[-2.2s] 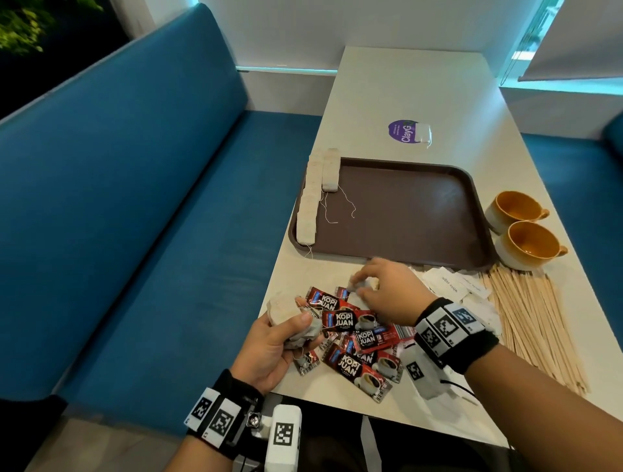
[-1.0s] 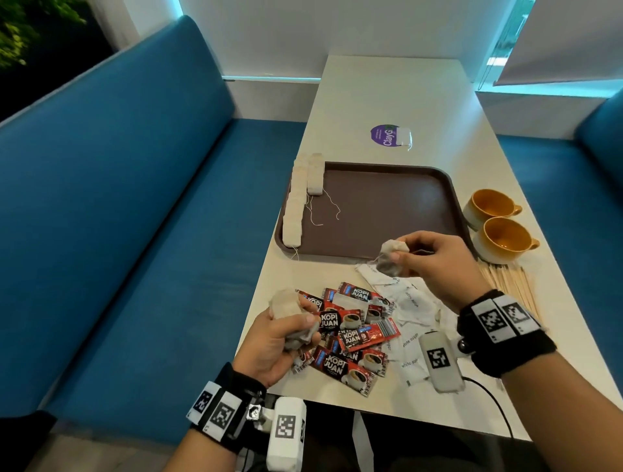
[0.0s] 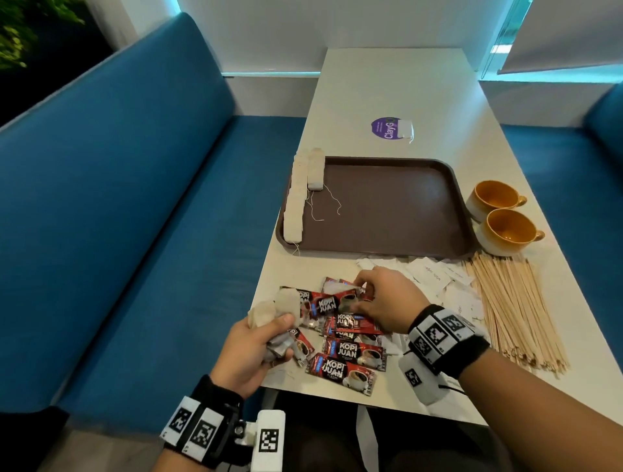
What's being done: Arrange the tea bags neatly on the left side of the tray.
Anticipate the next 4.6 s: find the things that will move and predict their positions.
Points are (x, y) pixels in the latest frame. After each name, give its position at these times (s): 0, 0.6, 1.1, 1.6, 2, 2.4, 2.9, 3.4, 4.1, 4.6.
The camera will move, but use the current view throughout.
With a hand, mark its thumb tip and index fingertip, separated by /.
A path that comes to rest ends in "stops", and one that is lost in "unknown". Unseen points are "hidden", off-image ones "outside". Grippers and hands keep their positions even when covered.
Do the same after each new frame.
bunch of tea bags: (271, 321) (278, 313) (278, 311) (304, 309) (289, 312) (271, 304) (276, 306) (276, 304) (275, 303) (269, 302)
white tea bag: (288, 301) (292, 291) (293, 288) (325, 291) (328, 273) (325, 195) (315, 192) (313, 187) (307, 185) (307, 185)
pile of red Kopi Juan coffee sachets: (336, 321) (342, 317) (339, 309) stops
red Kopi Juan coffee sachet: (341, 373) (341, 373) (327, 360) (331, 353) stops
left hand: (294, 318)/(292, 316) (299, 306)/(300, 306) (300, 304)/(299, 303) (331, 311)/(325, 305) (300, 293)/(310, 296) (285, 308)/(291, 296) (291, 322)/(292, 304) (292, 332)/(288, 303) (288, 308)/(291, 300) (288, 300)/(289, 293)
right hand: (349, 306)/(354, 289) (386, 281)/(396, 262) (345, 345)/(340, 314) (339, 286)/(343, 282) (333, 269)/(336, 271) (330, 187)/(330, 192) (318, 180)/(320, 184) (313, 196)/(313, 185) (297, 252)/(303, 247) (300, 311)/(297, 287)

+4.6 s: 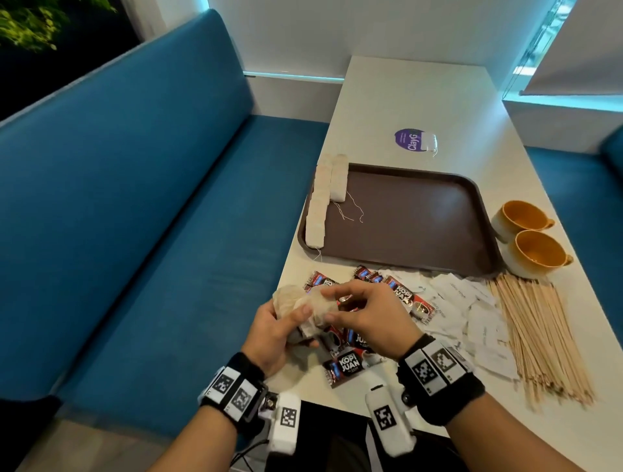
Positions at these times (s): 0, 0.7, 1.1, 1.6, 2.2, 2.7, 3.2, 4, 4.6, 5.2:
white tea bag: (322, 304) (346, 197) (335, 200) (336, 200) (336, 200) (336, 200) (336, 200) (336, 200) hidden hidden
white tea bag: hidden hidden hidden hidden (325, 314) (330, 310) (334, 301) (354, 191) (335, 211) (334, 209)
left hand: (317, 307)/(314, 299) (317, 311)/(311, 302) (320, 316)/(311, 305) (319, 315)/(313, 301) (325, 323)/(317, 309) (326, 325)/(317, 307) (323, 315)/(312, 302) (313, 315)/(314, 301) (319, 313)/(311, 302) (322, 313)/(316, 303)
right hand: (327, 320)/(324, 294) (350, 208)/(347, 192) (330, 206)/(337, 194) (345, 195)/(345, 186) (330, 312)/(330, 293) (342, 296)/(344, 293) (335, 315)/(336, 297) (354, 202)/(355, 184) (334, 215)/(334, 205) (329, 242)/(334, 238)

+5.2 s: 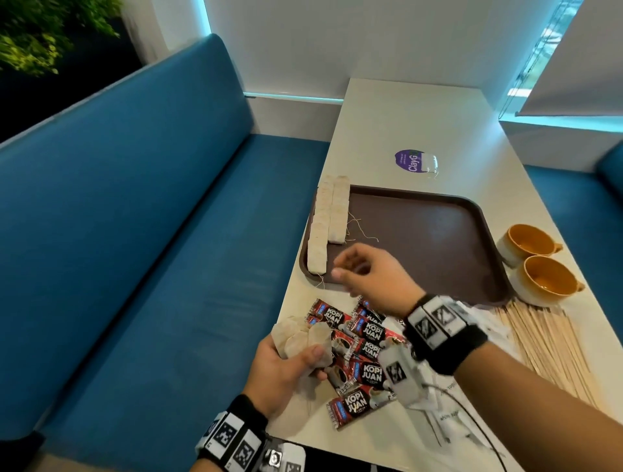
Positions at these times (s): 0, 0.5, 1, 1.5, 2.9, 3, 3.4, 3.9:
bunch of tea bags: (302, 341) (296, 343) (296, 341) (295, 341) (297, 348) (297, 350) (287, 344) (296, 349)
white tea bag: hidden (325, 341) (331, 337) (348, 240) (339, 252) stops
white tea bag: hidden hidden hidden hidden (322, 351) (323, 351) (338, 346) (330, 347)
left hand: (327, 350)/(320, 337) (329, 358)/(319, 338) (333, 360)/(323, 339) (311, 356)/(313, 326) (325, 363)/(317, 339) (327, 364)/(319, 343) (310, 341)/(314, 329) (325, 362)/(320, 347)
right hand: (333, 272)/(338, 267) (328, 363)/(328, 344) (334, 353)/(329, 332) (350, 247)/(347, 233) (331, 344)/(331, 327) (331, 350)/(331, 339) (348, 340)/(347, 341) (341, 336)/(340, 331)

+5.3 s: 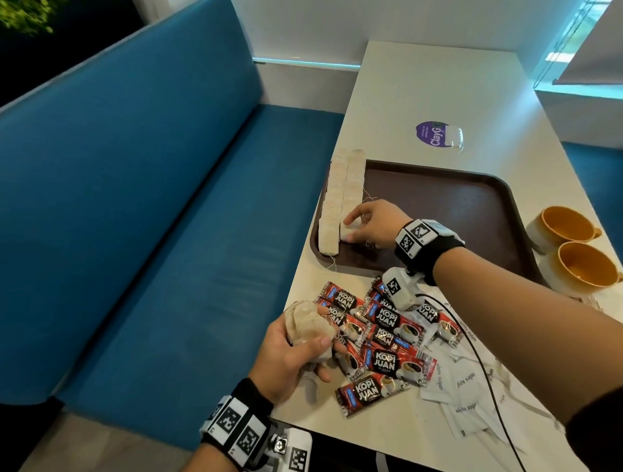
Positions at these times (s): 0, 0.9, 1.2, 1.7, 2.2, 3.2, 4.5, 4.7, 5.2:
white tea bag: hidden hidden (327, 329) (338, 320) (371, 227) (349, 234) stops
white tea bag: hidden hidden hidden hidden hidden hidden (338, 317) (354, 296) (375, 241)
left hand: (331, 336)/(326, 312) (343, 343)/(325, 315) (344, 346)/(327, 318) (336, 338)/(322, 315) (312, 351)/(317, 304) (327, 335)/(317, 306) (326, 338)/(320, 310) (323, 331)/(318, 315) (321, 331)/(323, 320)
right hand: (345, 238)/(346, 226) (327, 303)/(331, 296) (332, 327)/(335, 330) (347, 319)/(347, 319) (381, 223)/(380, 226) (344, 240)/(346, 230) (343, 323)/(339, 316) (360, 307)/(359, 302) (377, 241)/(376, 233)

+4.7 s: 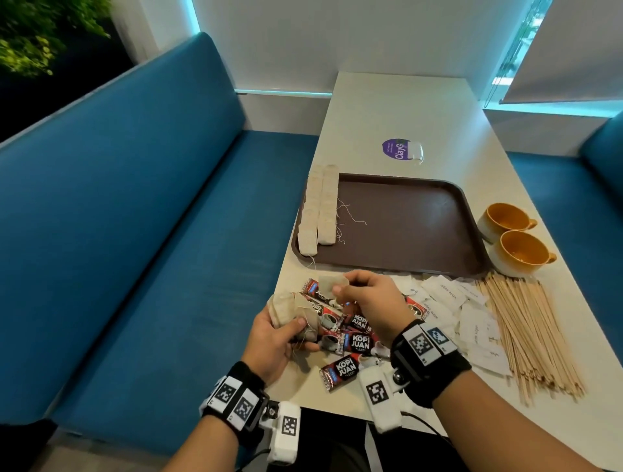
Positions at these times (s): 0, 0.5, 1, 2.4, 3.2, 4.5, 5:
white tea bag: (331, 286) (347, 240) (325, 240) (323, 241) (323, 241) hidden hidden
white tea bag: hidden hidden hidden (310, 306) (354, 227) (324, 244) (324, 244)
left hand: (305, 319)/(300, 305) (304, 319)/(305, 310) (306, 318)/(305, 311) (318, 323)/(309, 301) (305, 308)/(306, 310) (309, 316)/(304, 301) (311, 318)/(303, 304)
right hand: (335, 293)/(334, 290) (348, 238)/(347, 232) (324, 234)/(324, 222) (321, 312)/(326, 302) (350, 232)/(357, 226) (319, 261)/(326, 265) (320, 318)/(317, 301)

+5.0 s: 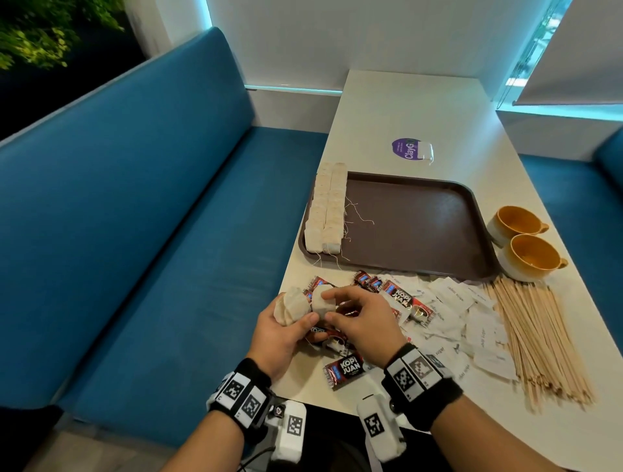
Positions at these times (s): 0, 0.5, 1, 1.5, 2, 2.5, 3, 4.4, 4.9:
white tea bag: (323, 299) (352, 246) (332, 242) (332, 244) (333, 247) (333, 247) hidden hidden hidden
white tea bag: hidden hidden hidden (310, 303) (322, 303) (328, 304) (336, 250) stops
white tea bag: hidden hidden hidden hidden hidden hidden hidden (312, 298) (324, 296)
left hand: (316, 315)/(309, 301) (310, 312)/(314, 306) (313, 312)/(310, 303) (311, 311)/(312, 305) (321, 317)/(312, 302) (324, 324)/(314, 310) (302, 330)/(310, 306) (308, 314)/(300, 300) (314, 309)/(306, 303)
right hand: (326, 316)/(323, 299) (351, 258)/(353, 239) (330, 252)/(332, 242) (332, 242)/(332, 238) (330, 321)/(338, 309) (329, 322)/(325, 311) (337, 259)/(334, 253) (329, 262)/(333, 250) (323, 311)/(323, 304)

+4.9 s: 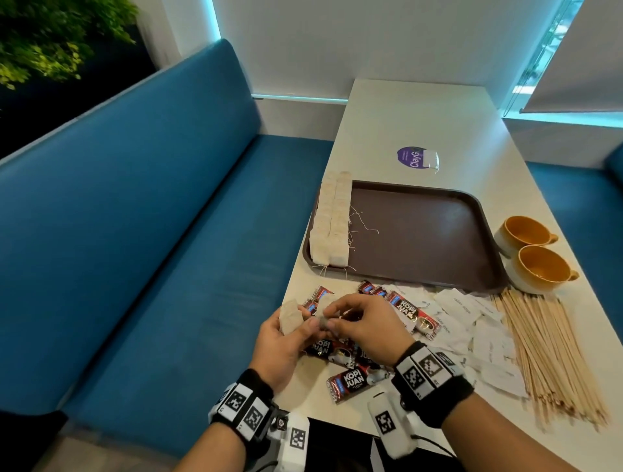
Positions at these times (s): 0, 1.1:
white tea bag: (328, 308) (338, 259)
right hand: (326, 322)/(326, 315) (336, 263)/(336, 261)

